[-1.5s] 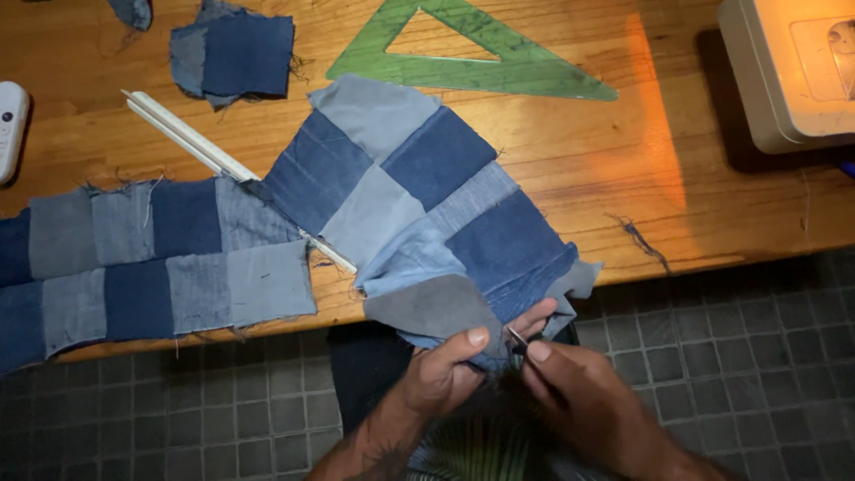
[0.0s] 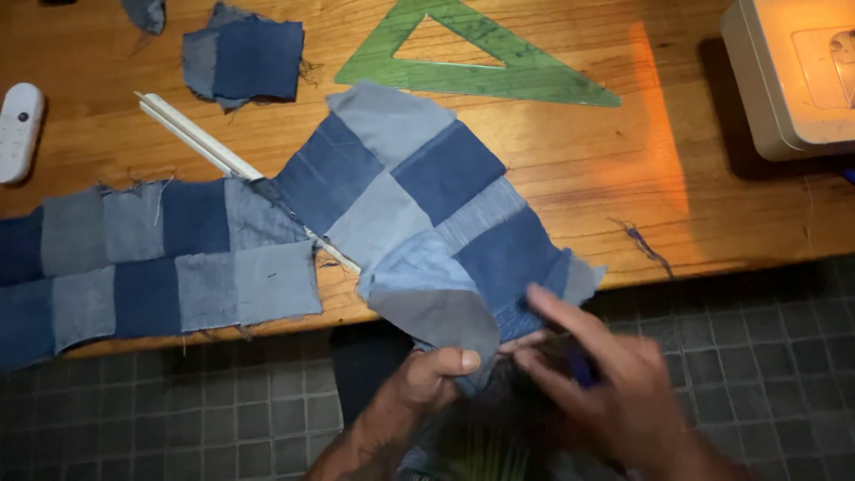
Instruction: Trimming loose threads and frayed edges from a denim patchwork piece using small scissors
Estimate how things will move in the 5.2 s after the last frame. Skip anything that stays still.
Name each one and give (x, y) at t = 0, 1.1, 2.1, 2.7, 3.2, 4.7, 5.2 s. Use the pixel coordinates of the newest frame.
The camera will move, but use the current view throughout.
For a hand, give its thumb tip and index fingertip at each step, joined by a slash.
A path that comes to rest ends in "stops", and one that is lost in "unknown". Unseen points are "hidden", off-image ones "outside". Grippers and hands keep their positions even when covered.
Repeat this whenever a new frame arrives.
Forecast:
small purple-handled thread snips: (580, 363) (597, 311) (518, 347) (517, 349) (515, 352) (585, 313) (610, 341)
left hand: (472, 354)/(494, 324) (525, 349)/(534, 357) (482, 334)/(492, 352) (483, 337)/(492, 356) (475, 344)/(482, 360) (465, 370)/(471, 338) (471, 408)/(468, 318)
right hand: (523, 362)/(523, 330) (593, 306)/(576, 275) (519, 353)/(493, 371) (512, 364)/(506, 361) (514, 390)/(525, 347) (556, 319)/(566, 362) (573, 367)/(601, 390)

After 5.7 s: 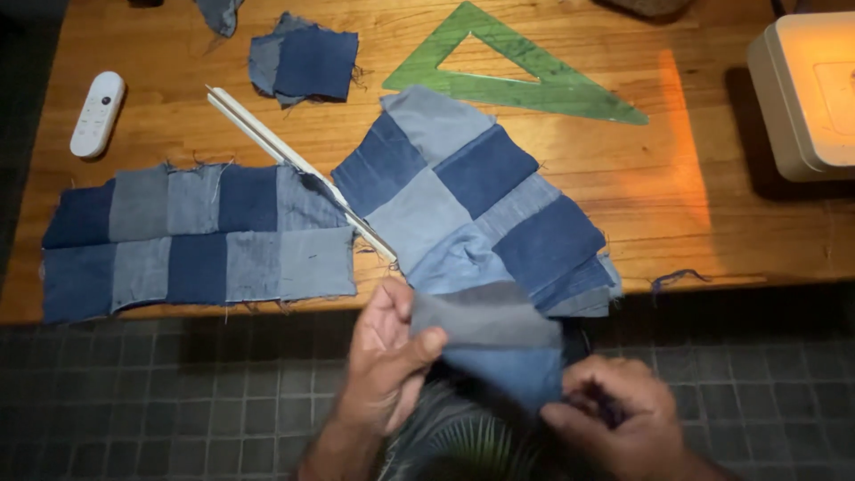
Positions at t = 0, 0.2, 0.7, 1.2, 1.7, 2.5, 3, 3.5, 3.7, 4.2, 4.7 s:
small purple-handled thread snips: (604, 404) (591, 399) (564, 389) (541, 380) (545, 386) (528, 357) stops
left hand: (435, 334)/(412, 311) (417, 334)/(439, 332) (491, 338)/(495, 327) (496, 347)/(514, 335) (495, 346)/(513, 330) (495, 341)/(524, 329) stops
right hand: (546, 410)/(566, 406) (541, 468)/(535, 442) (553, 400)/(540, 412) (544, 384)/(536, 409) (552, 381)/(547, 422) (533, 351)/(532, 393) (534, 352)/(528, 396) (534, 364)/(544, 395) (540, 351)/(552, 399) (527, 388)/(536, 351) (529, 399)/(541, 353)

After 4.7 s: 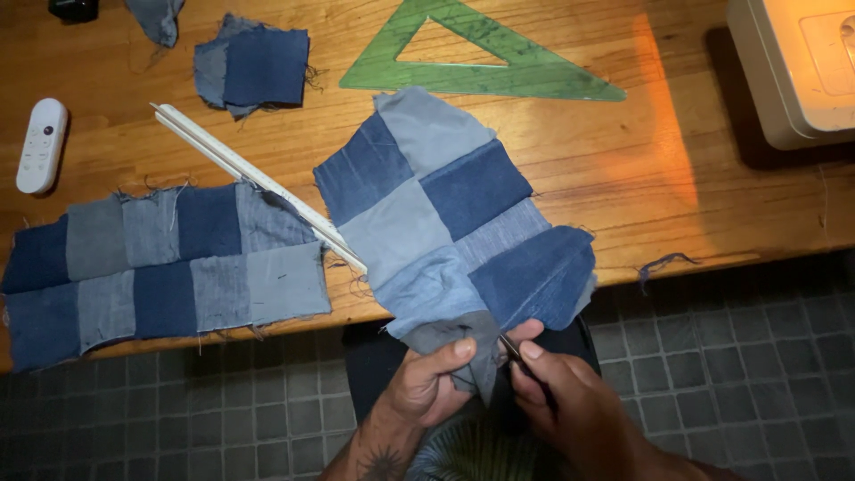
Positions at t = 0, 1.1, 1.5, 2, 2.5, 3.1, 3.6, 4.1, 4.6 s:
small purple-handled thread snips: (517, 355) (516, 350) (519, 347) (514, 352) (546, 339) (517, 348) (518, 346) (515, 350) (512, 344)
left hand: (469, 342)/(504, 323) (469, 341)/(508, 308) (474, 337)/(515, 299) (470, 338)/(523, 326) (489, 332)/(494, 316) (481, 351)/(513, 329) (479, 352)/(512, 332) (472, 355)/(517, 324) (474, 359)/(516, 324)
right hand: (520, 394)/(528, 348) (519, 354)/(533, 384) (518, 384)/(526, 354) (521, 348)/(535, 395) (556, 346)/(566, 396) (525, 350)/(541, 396) (527, 347)/(544, 397) (521, 349)/(541, 394) (520, 346)/(536, 389)

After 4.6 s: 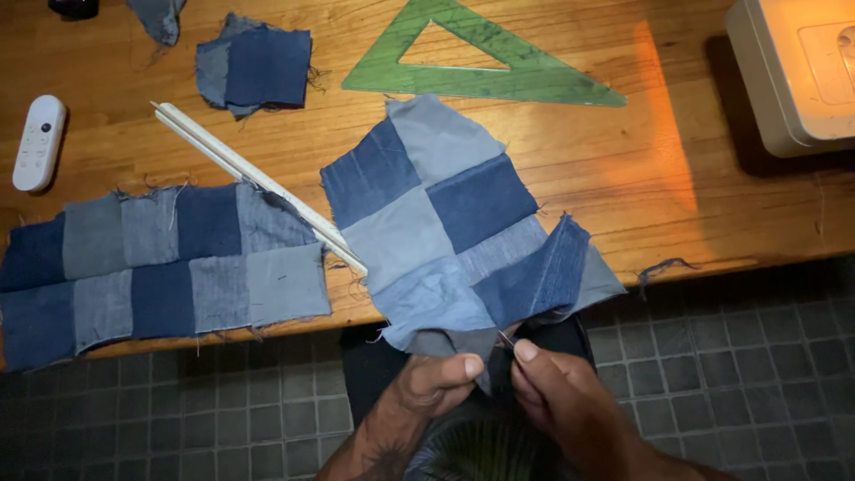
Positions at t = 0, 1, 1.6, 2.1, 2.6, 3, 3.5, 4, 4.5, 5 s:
small purple-handled thread snips: (512, 345) (508, 349) hidden hidden hidden hidden (572, 304) (587, 311) (546, 333) (512, 352)
left hand: (474, 359)/(517, 325) (459, 370)/(502, 328) (462, 370)/(505, 333) (466, 368)/(501, 334) (465, 366)/(501, 333) (467, 366)/(505, 338) (501, 375)/(506, 340) (485, 333)/(523, 361) (485, 341)/(498, 362) (491, 340)/(507, 341)
right hand: (520, 347)/(536, 390) (517, 349)/(534, 395) (520, 356)/(533, 405) (521, 352)/(527, 404) (522, 351)/(532, 403) (517, 351)/(528, 406) (533, 300)/(557, 340) (546, 302)/(580, 343) (549, 378)/(540, 408) (517, 355)/(539, 403)

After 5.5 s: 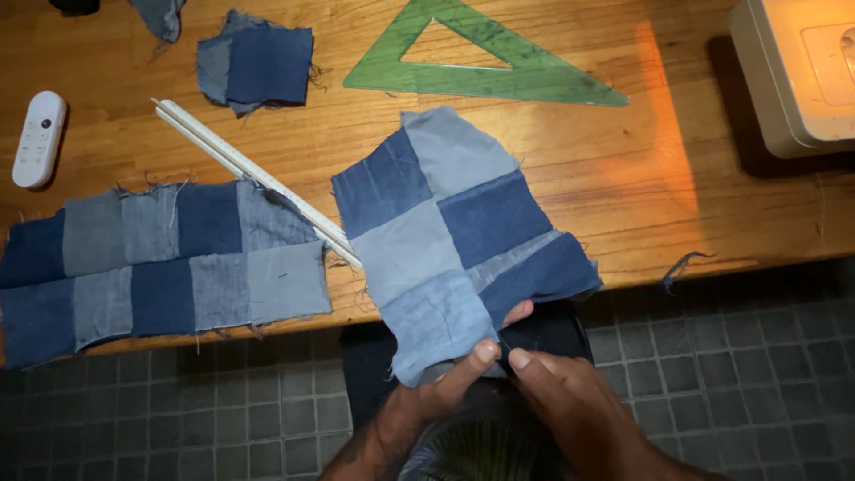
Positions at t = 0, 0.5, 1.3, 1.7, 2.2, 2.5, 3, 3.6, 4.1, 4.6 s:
left hand: (492, 349)/(517, 308) (483, 351)/(506, 357) (465, 340)/(475, 373) (471, 345)/(483, 369) (464, 349)/(470, 374) (459, 349)/(468, 375) (461, 349)/(469, 374) (458, 354)/(455, 378) (456, 360)/(462, 383) (456, 361)/(462, 383)
right hand: (518, 353)/(503, 398) (520, 359)/(532, 400) (509, 388)/(514, 355) (507, 346)/(516, 397) (504, 350)/(516, 406) (504, 349)/(524, 404) (502, 348)/(513, 399) (502, 356)/(524, 400) (508, 351)/(511, 390) (504, 350)/(525, 394)

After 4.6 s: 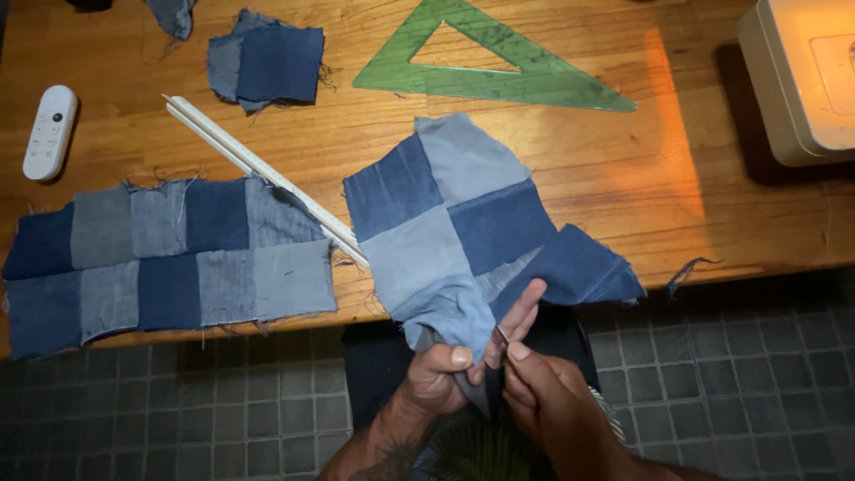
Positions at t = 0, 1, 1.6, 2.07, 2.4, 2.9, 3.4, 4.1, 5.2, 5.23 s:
large checkered denim patchwork piece: (473, 274) (477, 268) (487, 263) (531, 255) (523, 270) (515, 244) (497, 257) (472, 280) (475, 244) (474, 245)
small purple-handled thread snips: (508, 342) (513, 339) (592, 274) hidden hidden hidden hidden (455, 171) (526, 346) (525, 345)
left hand: (466, 358)/(470, 380) (470, 355)/(470, 374) (475, 379)/(457, 389) (498, 345)/(517, 339) (522, 340)/(515, 371) (492, 319)/(512, 318) (462, 330)/(500, 291) (504, 351)/(538, 326) (449, 319)/(513, 291) (448, 320)/(512, 292)
right hand: (512, 348)/(532, 393) (521, 342)/(544, 388) (531, 285)/(585, 279) (590, 260)/(641, 291) (585, 288)/(616, 340) (559, 292)/(557, 275) (571, 349)/(538, 361) (473, 210)/(485, 184) (519, 353)/(522, 333) (526, 339)/(516, 339)

